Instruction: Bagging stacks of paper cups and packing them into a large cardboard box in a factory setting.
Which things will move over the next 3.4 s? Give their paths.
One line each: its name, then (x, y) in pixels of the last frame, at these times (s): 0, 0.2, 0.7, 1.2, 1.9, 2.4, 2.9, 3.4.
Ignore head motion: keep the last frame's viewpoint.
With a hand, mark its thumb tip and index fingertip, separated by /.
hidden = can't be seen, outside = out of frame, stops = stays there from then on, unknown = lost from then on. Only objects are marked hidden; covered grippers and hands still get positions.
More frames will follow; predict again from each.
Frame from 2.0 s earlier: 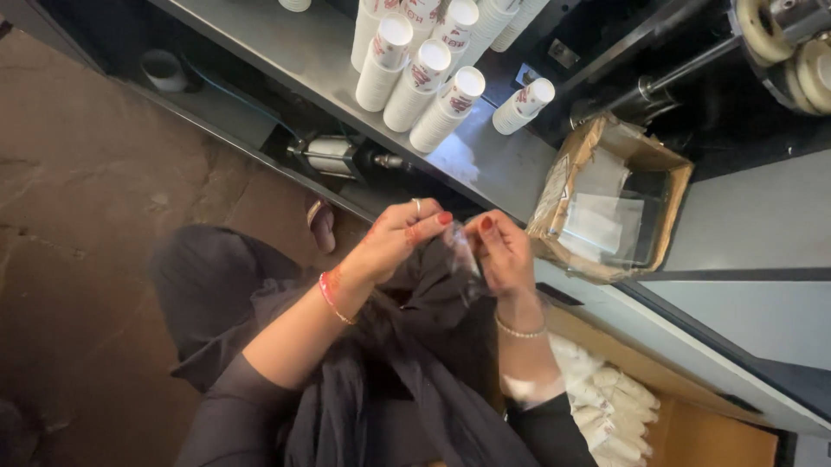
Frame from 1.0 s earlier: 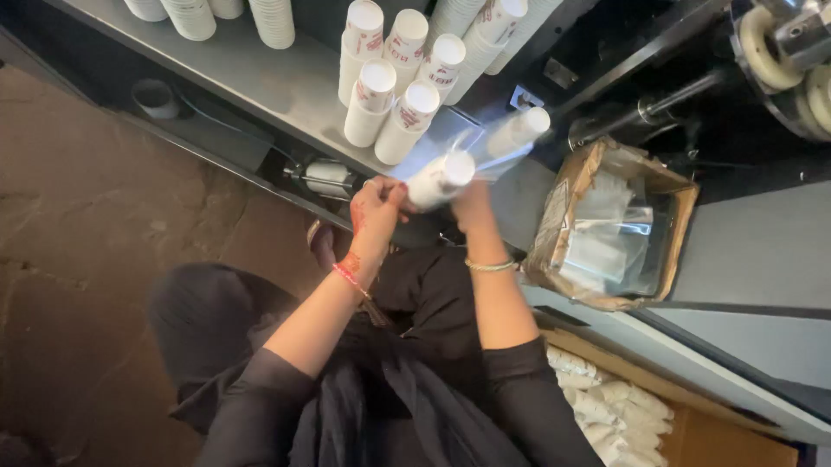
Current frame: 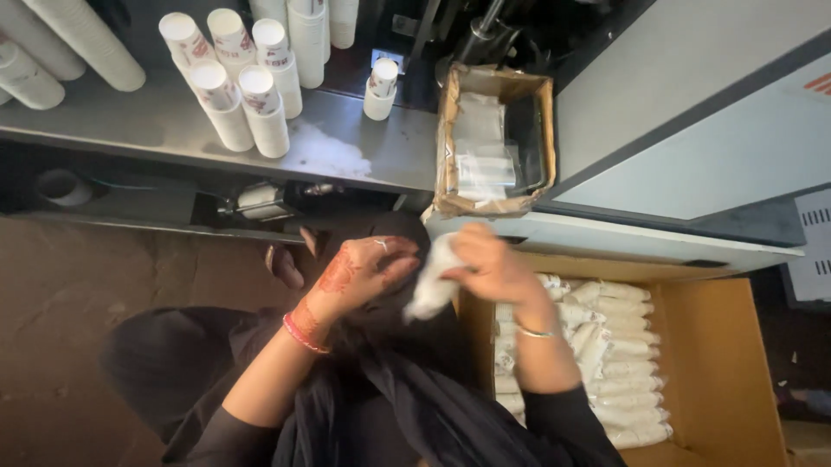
clear plastic bag: (435, 278) (534, 281) hidden hidden hidden hidden hidden hidden
short stack of paper cups: (435, 278) (534, 281) hidden hidden hidden hidden hidden hidden
clear plastic bag: hidden hidden (474, 153) (359, 192) (326, 236) (338, 214) (343, 228) (353, 151)
short stack of paper cups: (279, 67) (279, 67) (279, 67) (279, 67) (282, 93) (264, 114) stops
left hand: (411, 269)/(409, 253) (387, 240)/(385, 233) (347, 226)/(343, 228) (321, 169)/(336, 169) (318, 209)/(309, 220) (310, 209)/(322, 184) (310, 197)/(317, 217) (299, 138)/(306, 140)
right hand: (446, 283)/(461, 264) (514, 229)/(524, 226) (474, 130)/(476, 129) (366, 187)/(367, 185) (294, 92)/(298, 67) (340, 180)/(326, 154) (329, 191)/(331, 196) (328, 98)/(331, 100)

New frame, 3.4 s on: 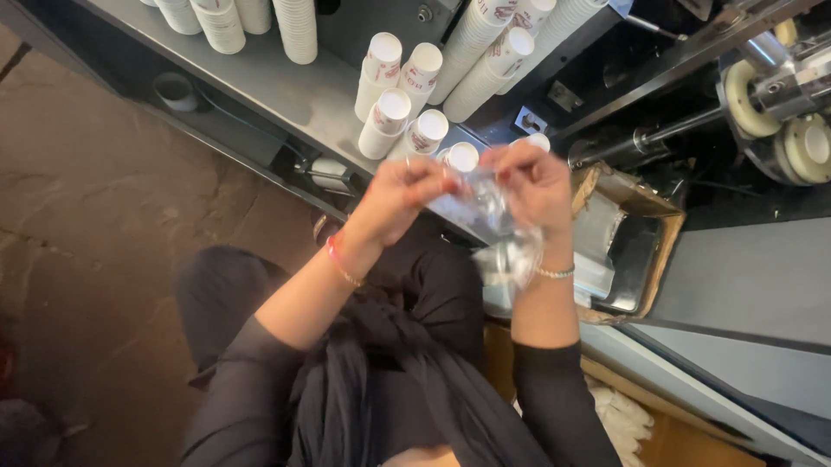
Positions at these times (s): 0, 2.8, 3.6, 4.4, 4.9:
long stack of paper cups: hidden hidden (501, 171) (487, 153) (489, 154)
left hand: (452, 194)/(456, 196) (484, 207)/(481, 206) (418, 213)/(405, 181) (419, 188)/(415, 191) (440, 180)/(433, 195)

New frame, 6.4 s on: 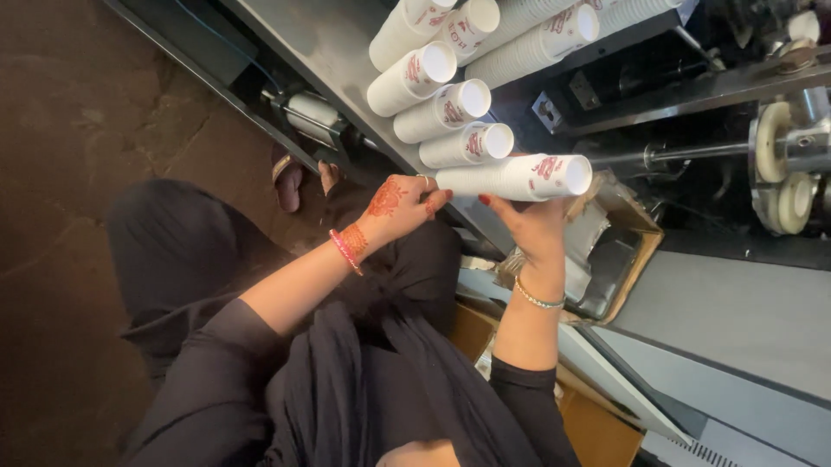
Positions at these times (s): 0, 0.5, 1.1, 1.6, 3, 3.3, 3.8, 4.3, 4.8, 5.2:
long stack of paper cups: (512, 178) (508, 167) (702, 45) (629, 138) (480, 122) (499, 134) (554, 188) (555, 181) stops
left hand: (449, 193)/(438, 203) (479, 187)/(460, 206) (481, 204)/(448, 210) (480, 177)/(460, 178) (460, 159)/(444, 172) (462, 159)/(453, 167) (470, 173)/(460, 171) (404, 110)/(382, 70) (388, 126)/(395, 80) (371, 88)/(343, 61)
right hand: (486, 197)/(509, 166) (497, 199)/(526, 154) (614, 57)/(672, 24) (578, 141)/(623, 106) (483, 159)/(522, 125) (493, 158)/(535, 124) (503, 195)/(544, 168) (504, 218)/(513, 210) (458, 125)/(482, 109) (505, 160)/(514, 148)

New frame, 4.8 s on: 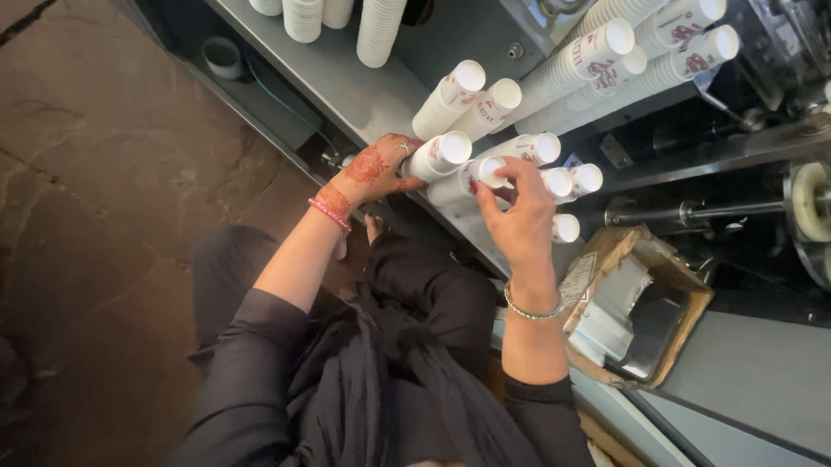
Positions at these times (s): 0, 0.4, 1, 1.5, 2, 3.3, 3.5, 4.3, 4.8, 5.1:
long stack of paper cups: (382, 29) (382, 29) (386, 68) (647, 260) (618, 246) (577, 198) (627, 212) (526, 221) (529, 220) (607, 222)
left hand: (421, 184)/(428, 146) (407, 152)/(386, 132) (389, 124)/(364, 93) (566, 261)/(573, 210) (531, 265)/(538, 231) (480, 219)/(466, 233) (479, 216)/(462, 234) (479, 228)/(461, 242) (499, 232)/(479, 251) (495, 235)/(475, 248)
right hand: (479, 182)/(499, 169) (520, 212)/(527, 202) (523, 297)/(520, 291) (613, 288)/(663, 232) (556, 265)/(582, 240) (500, 210)/(529, 183) (530, 210)/(570, 187) (494, 241)/(518, 226) (515, 230)/(549, 212) (571, 228)/(615, 213)

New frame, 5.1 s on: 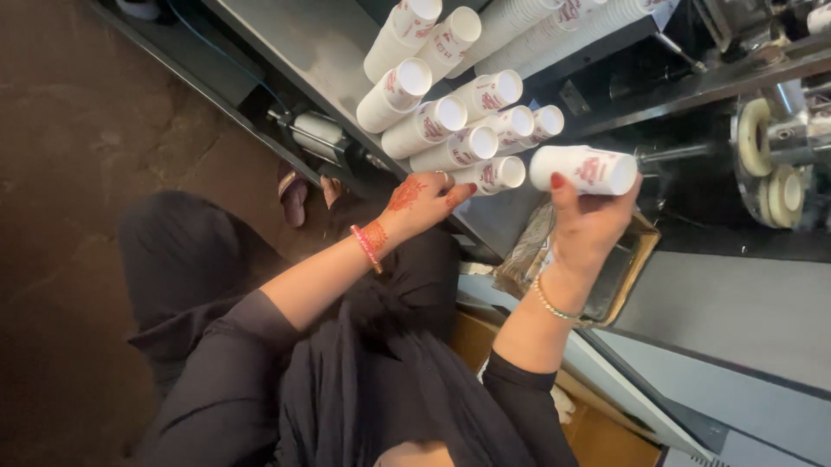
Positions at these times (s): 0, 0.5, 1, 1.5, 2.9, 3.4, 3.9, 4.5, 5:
long stack of paper cups: (583, 171) (528, 186) stops
left hand: (469, 191)/(447, 206) (363, 266)/(353, 261) (343, 276)/(335, 271) (340, 274)/(338, 264) (338, 260)/(332, 258) (493, 338)/(491, 334) (465, 356)/(460, 349) stops
right hand: (547, 179)/(591, 161) (533, 206)/(558, 192) (432, 316)/(434, 311) (440, 341)/(442, 335) (487, 383)/(485, 377) (484, 345)/(485, 334) (465, 428)/(474, 430) (441, 352)/(447, 342) (470, 455)/(489, 456)

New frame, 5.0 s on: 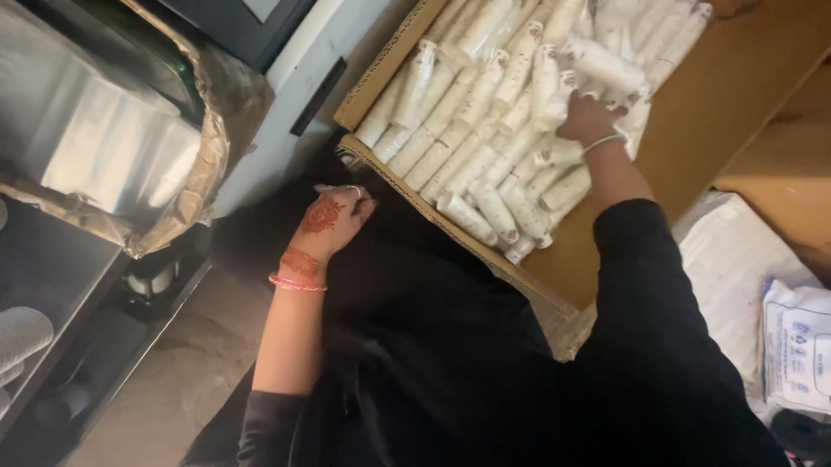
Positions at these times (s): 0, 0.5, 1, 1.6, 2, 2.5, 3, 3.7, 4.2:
bagged stack of paper cups: (558, 104) (377, 158) (395, 167) (396, 171) (402, 169) (443, 148) (430, 154) stops
bagged stack of paper cups: hidden hidden (486, 85) (458, 70) (446, 78) (491, 84) (469, 103) stops
bagged stack of paper cups: hidden hidden hidden hidden hidden hidden (521, 112) (510, 117) (501, 133)
left hand: (372, 204)/(366, 206) (386, 199)/(374, 167) (396, 207)/(374, 167) (398, 213)/(385, 180) (405, 214)/(391, 181) (379, 184)/(381, 191) (381, 187)/(379, 191) (381, 196)/(380, 194) (385, 189)/(382, 190)
right hand: (552, 136)/(569, 101) (382, 173)/(361, 118) (464, 110)/(459, 95) (479, 43)/(461, 34) (442, 110)/(426, 87) (480, 95)/(505, 87) (528, 102)/(519, 97) (510, 108)/(523, 99) (524, 83)/(512, 71)

